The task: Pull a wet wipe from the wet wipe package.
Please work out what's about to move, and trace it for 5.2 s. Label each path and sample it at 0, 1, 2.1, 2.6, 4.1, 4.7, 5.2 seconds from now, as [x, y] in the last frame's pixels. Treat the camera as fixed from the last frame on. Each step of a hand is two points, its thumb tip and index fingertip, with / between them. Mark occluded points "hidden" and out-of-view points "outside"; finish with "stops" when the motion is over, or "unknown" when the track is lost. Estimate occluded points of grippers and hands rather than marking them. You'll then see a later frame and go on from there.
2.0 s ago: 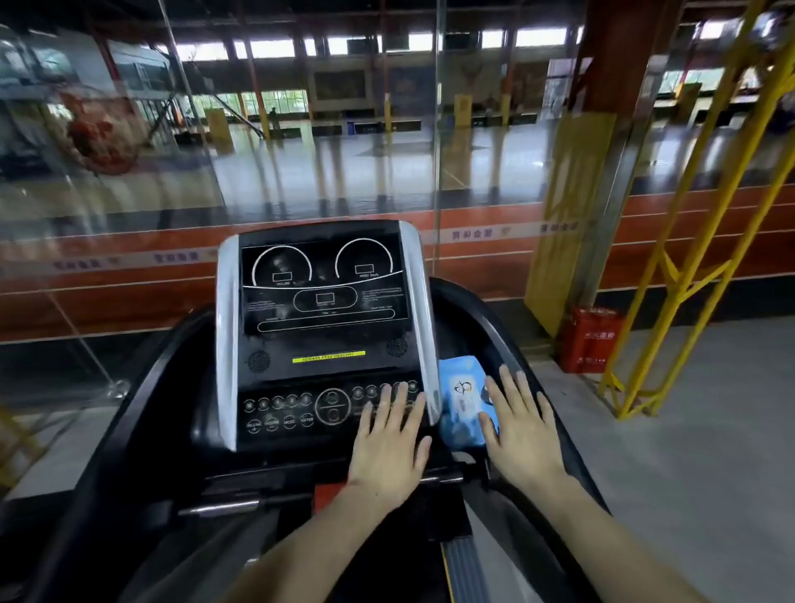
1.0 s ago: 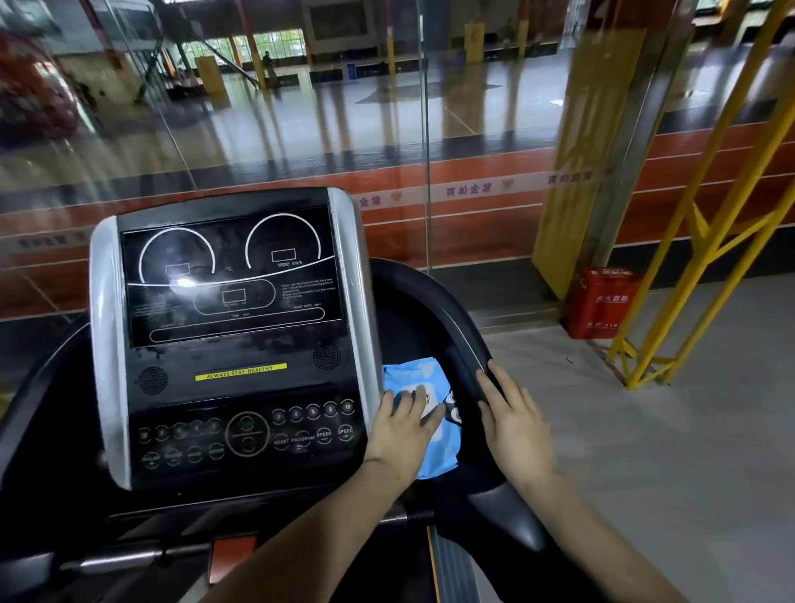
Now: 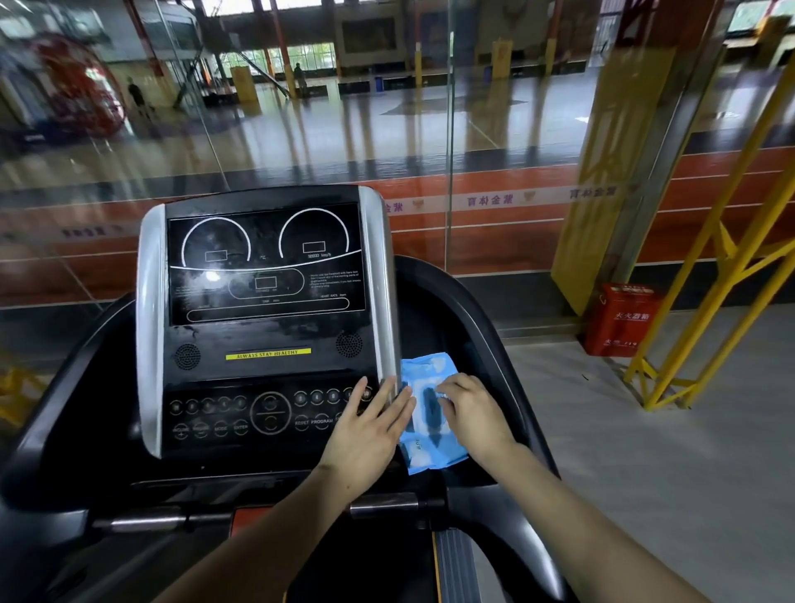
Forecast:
right hand: [447, 400]/[440, 393] [447, 399]/[444, 407] [443, 407]/[440, 421] [447, 404]/[444, 411] [466, 426]/[452, 406] [442, 414]/[447, 413] [444, 407]/[439, 407]

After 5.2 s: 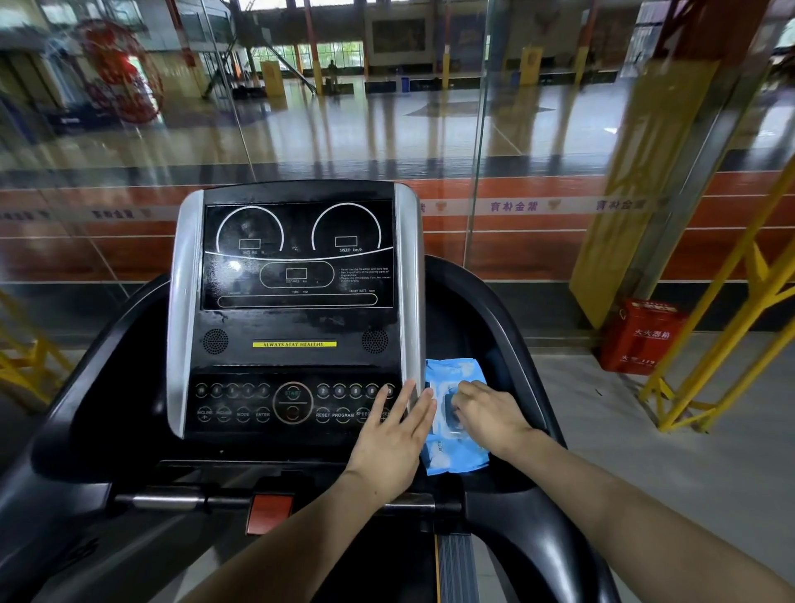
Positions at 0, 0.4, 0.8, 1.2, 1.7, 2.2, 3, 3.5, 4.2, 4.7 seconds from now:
left hand: [416, 440]/[428, 390] [417, 441]/[428, 390] [416, 441]/[429, 391] [416, 442]/[429, 391] [417, 445]/[429, 393] [418, 458]/[433, 422] [396, 447]/[409, 439] stops
right hand: [465, 411]/[459, 410] [474, 420]/[461, 407] [465, 427]/[460, 415] [466, 427]/[470, 427] [484, 442]/[478, 425] [458, 411]/[463, 401] [467, 406]/[465, 405] [467, 409]/[471, 409] [462, 405]/[468, 412] [473, 401]/[472, 411]

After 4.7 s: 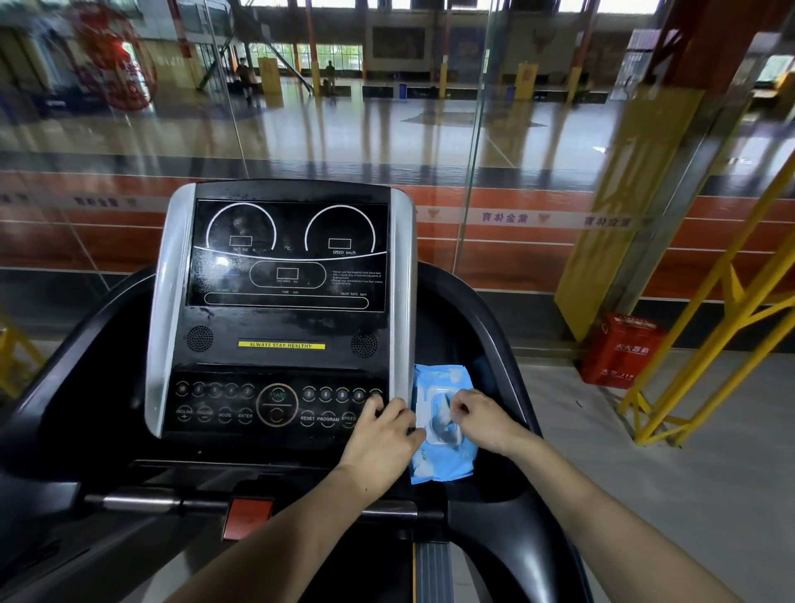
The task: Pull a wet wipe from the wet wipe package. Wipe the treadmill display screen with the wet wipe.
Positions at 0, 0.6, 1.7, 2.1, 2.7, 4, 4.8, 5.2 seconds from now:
blue wet wipe package: [442, 423] [443, 423] [439, 424] [443, 422] [443, 421] [441, 383] stops
white wet wipe: [446, 413] [470, 388] hidden hidden [494, 406] [277, 282] [204, 250] [187, 252]
left hand: [381, 456]/[396, 447] [380, 462]/[396, 450] [391, 468]/[404, 449] [408, 462]/[439, 426] [427, 443]/[435, 412] [261, 248]/[270, 252] [200, 262]/[194, 239] [175, 235]/[166, 245]
right hand: [460, 409]/[458, 420] [488, 378]/[490, 379] [445, 394]/[462, 383] [460, 395]/[473, 389] [484, 378]/[498, 387] [288, 263]/[295, 285] [212, 254]/[215, 220] [207, 234]/[208, 236]

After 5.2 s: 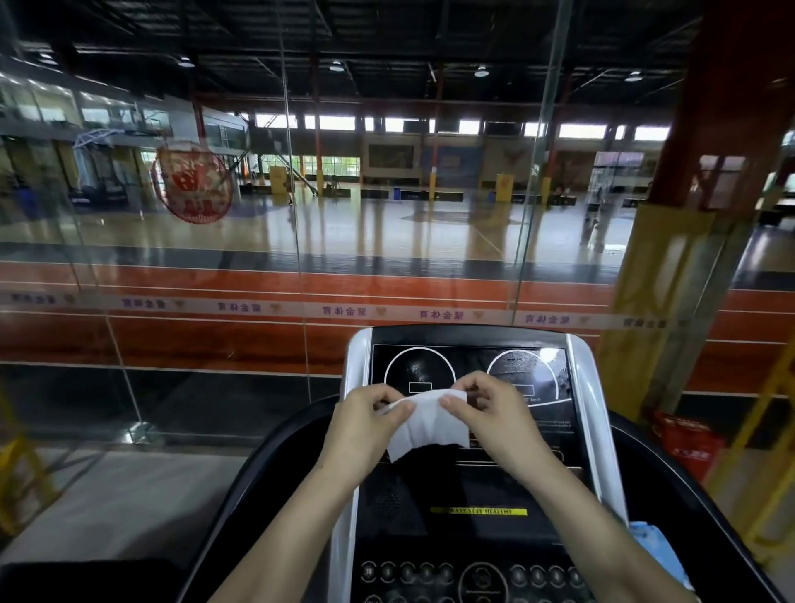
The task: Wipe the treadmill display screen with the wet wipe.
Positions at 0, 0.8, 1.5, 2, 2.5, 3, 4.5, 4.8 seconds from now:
white wet wipe: [429, 420] [423, 422] [386, 367] [393, 364] [392, 363] [395, 363] [394, 382] [388, 435]
left hand: [413, 401]/[410, 414] [413, 401]/[424, 405] [366, 376]/[370, 361] [361, 388]/[361, 360] [357, 396]/[358, 358] [359, 394]/[359, 361] [350, 409]/[351, 368] [352, 410]/[351, 369]
right hand: [443, 399]/[450, 403] [436, 410]/[430, 388] [393, 361]/[389, 358] [389, 391]/[383, 360] [378, 387]/[381, 354] [382, 384]/[383, 353] [390, 412]/[382, 376] [383, 472]/[376, 431]

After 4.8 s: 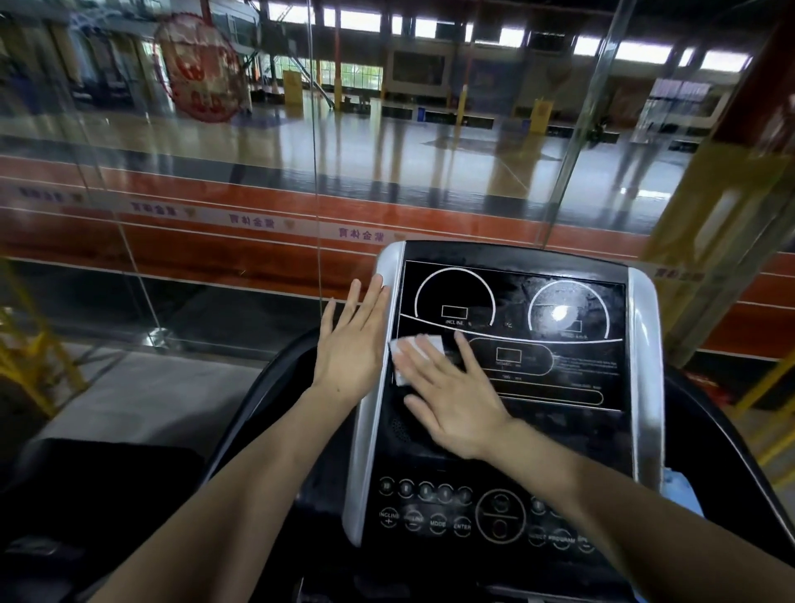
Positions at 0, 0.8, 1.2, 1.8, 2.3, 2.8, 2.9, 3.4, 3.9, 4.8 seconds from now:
white wet wipe: [416, 358] [433, 380] [434, 380] [464, 340] [483, 282] [482, 380] [485, 362] [505, 365] [521, 292] [537, 345]
left hand: [378, 328]/[380, 284] [383, 329]/[386, 283] [386, 331]/[384, 286] [389, 333]/[389, 288] [401, 326]/[391, 287] [423, 318]/[416, 277] [427, 321]/[421, 279] [431, 322]/[424, 281] [430, 324]/[423, 284] [430, 324]/[428, 290]
right hand: [409, 395]/[402, 353] [422, 420]/[419, 373] [423, 426]/[421, 378] [458, 376]/[450, 336] [472, 311]/[469, 276] [476, 421]/[469, 379] [479, 397]/[472, 357] [497, 402]/[490, 361] [506, 324]/[507, 287] [528, 380]/[523, 340]

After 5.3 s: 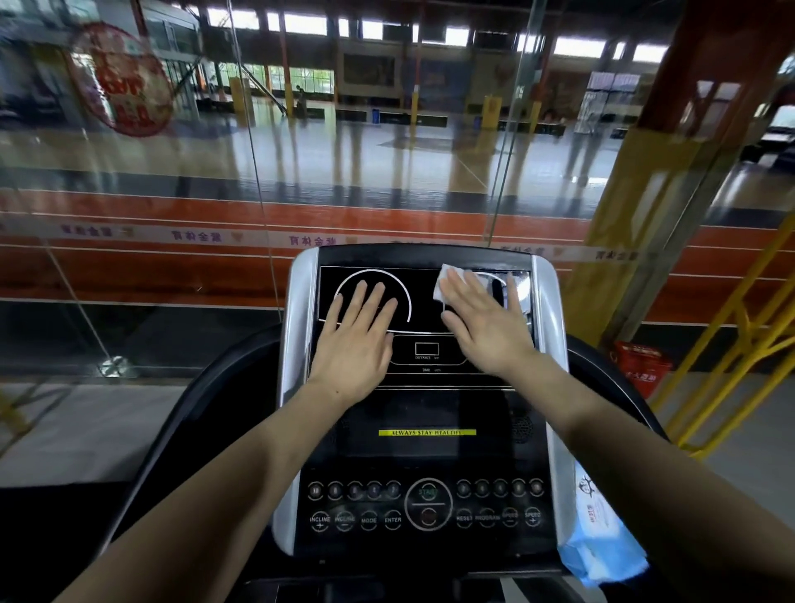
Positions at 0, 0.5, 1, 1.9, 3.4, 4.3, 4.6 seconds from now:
white wet wipe: [460, 285] [466, 378] [480, 320] [507, 376] [511, 296] stops
left hand: [388, 334]/[388, 299] [405, 329]/[408, 293] [420, 326]/[420, 290] [442, 329]/[445, 292] [438, 329]/[441, 293] [412, 330]/[414, 293] [410, 331]/[411, 296]
right hand: [450, 315]/[446, 282] [464, 416]/[453, 376] [471, 353]/[467, 317] [499, 414]/[496, 371] [490, 318]/[509, 287] [490, 305]/[514, 283] [492, 308]/[515, 278]

